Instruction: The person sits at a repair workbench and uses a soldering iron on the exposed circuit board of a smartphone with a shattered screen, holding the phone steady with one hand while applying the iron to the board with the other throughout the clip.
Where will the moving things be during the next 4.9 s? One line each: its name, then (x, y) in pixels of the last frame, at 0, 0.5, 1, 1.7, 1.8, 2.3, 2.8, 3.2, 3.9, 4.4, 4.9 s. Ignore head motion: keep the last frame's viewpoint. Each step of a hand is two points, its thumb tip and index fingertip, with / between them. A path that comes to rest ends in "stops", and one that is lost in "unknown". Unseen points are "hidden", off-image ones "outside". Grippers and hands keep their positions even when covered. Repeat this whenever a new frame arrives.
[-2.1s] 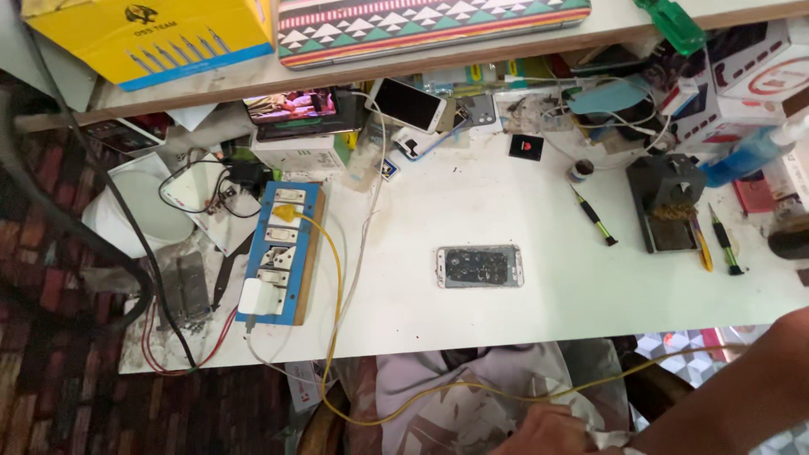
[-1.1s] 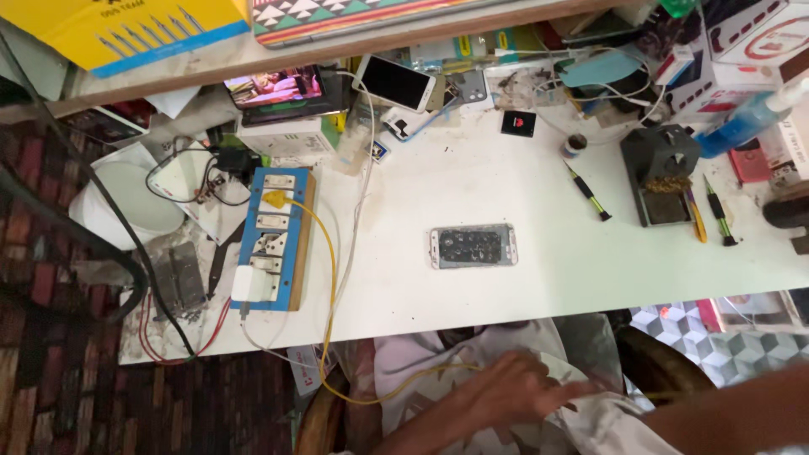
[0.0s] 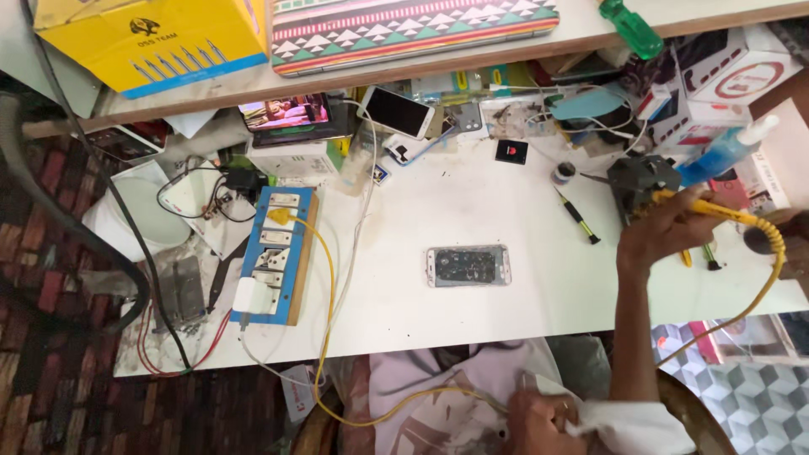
yellow soldering iron: (693, 205) (655, 152) (619, 141) (661, 161) (700, 200) (589, 274) (578, 279) stops
metal tweezers: hidden hidden (421, 346) (421, 273) (418, 261) (432, 254) (435, 267) (436, 256) (436, 256) (438, 255) (444, 256)
left hand: (589, 441)/(595, 438) (595, 442)/(602, 425) (381, 307)/(404, 301) (404, 262)/(412, 255) (402, 251)/(409, 243) (414, 244)/(425, 240) (419, 258)/(428, 253) (415, 245)/(426, 242) (422, 246)/(433, 245) stops
right hand: (703, 184)/(689, 193) (665, 137)/(667, 146) (604, 134)/(621, 136) (653, 148)/(658, 162) (700, 188)/(688, 194) (593, 262)/(587, 272) (583, 266)/(580, 274) stops

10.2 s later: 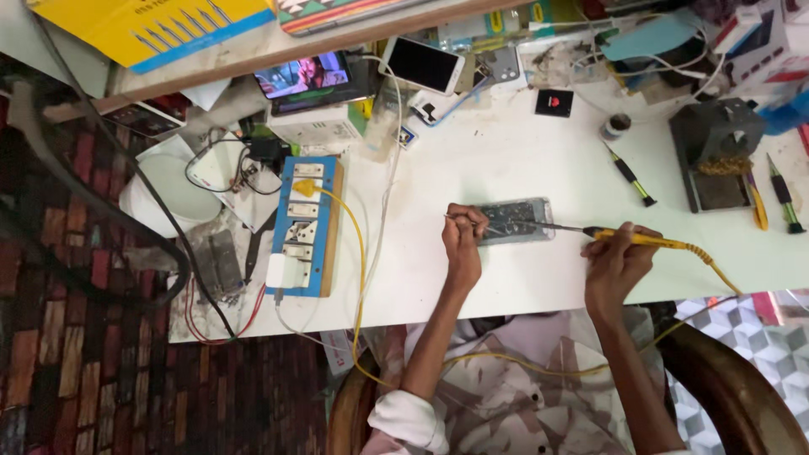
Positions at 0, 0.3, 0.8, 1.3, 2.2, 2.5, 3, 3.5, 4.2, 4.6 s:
right hand: (628, 225)/(625, 229) (632, 227)/(629, 231) (634, 223)/(632, 229) (641, 215)/(637, 218) (640, 215)/(635, 220) (634, 211)/(632, 217) (627, 210)/(631, 221) (620, 223)/(629, 233) (620, 220)/(625, 228) (621, 215)/(625, 224)

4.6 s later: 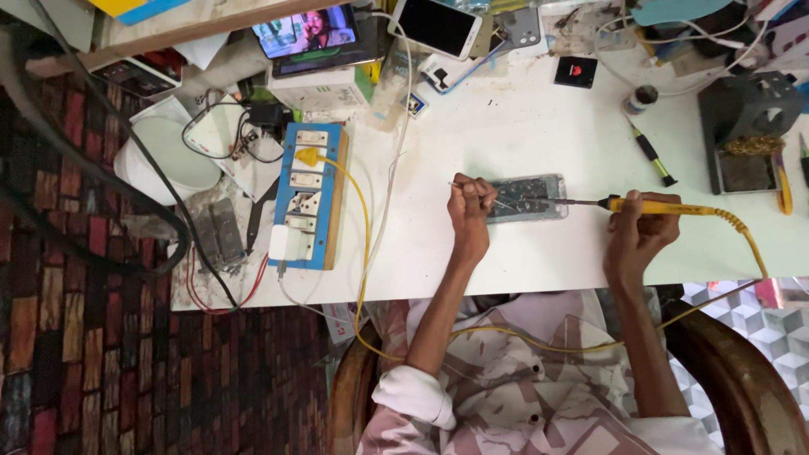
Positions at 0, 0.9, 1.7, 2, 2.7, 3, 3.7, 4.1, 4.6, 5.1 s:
yellow soldering iron: (635, 206) (631, 211) (632, 197) (631, 201) (629, 194) stops
right hand: (635, 193)/(637, 202) (630, 198)/(632, 202) (631, 183)/(626, 195) (628, 187)/(629, 197) (625, 182)/(624, 190) (626, 179)/(624, 188) (629, 180)/(627, 193) (631, 174)/(628, 185) (630, 173)/(628, 180) (629, 172)/(630, 178)

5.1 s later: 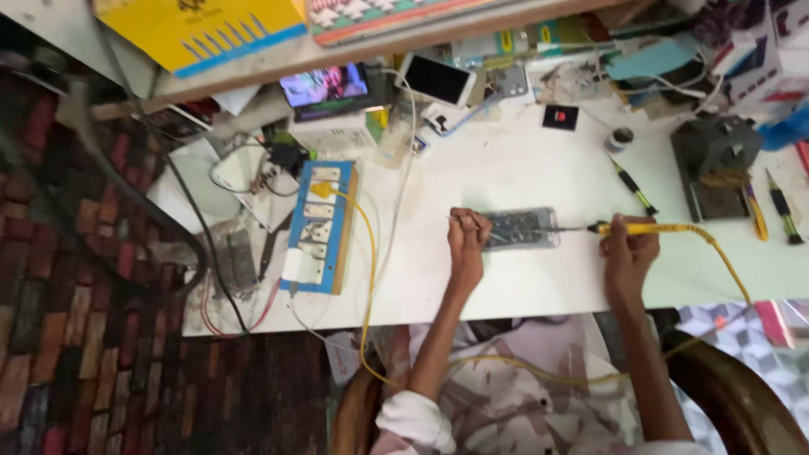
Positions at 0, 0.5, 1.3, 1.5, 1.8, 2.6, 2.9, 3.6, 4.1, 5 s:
right hand: (619, 210)/(621, 216) (634, 216)/(631, 224) (620, 217)/(620, 226) (616, 219)/(617, 229) (624, 222)/(626, 230) (627, 223)/(627, 230) (637, 220)/(638, 228) (624, 215)/(627, 223) stops

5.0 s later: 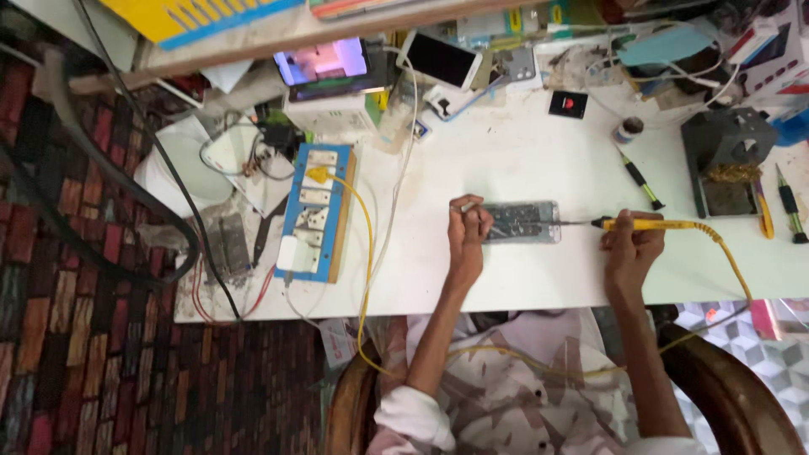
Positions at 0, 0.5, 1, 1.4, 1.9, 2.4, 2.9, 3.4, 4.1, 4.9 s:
yellow soldering iron: (624, 224) (624, 221) (623, 222) (624, 222) (629, 231) (627, 231) (623, 239) (611, 224) (624, 239) (618, 263)
right hand: (625, 212)/(627, 218) (625, 209)/(627, 215) (622, 209)/(625, 214) (624, 210)/(627, 215) (633, 217)/(634, 223) (630, 218)/(631, 227) (621, 222)/(623, 234) (598, 203)/(612, 218) (620, 220)/(610, 234) (619, 249)/(618, 255)

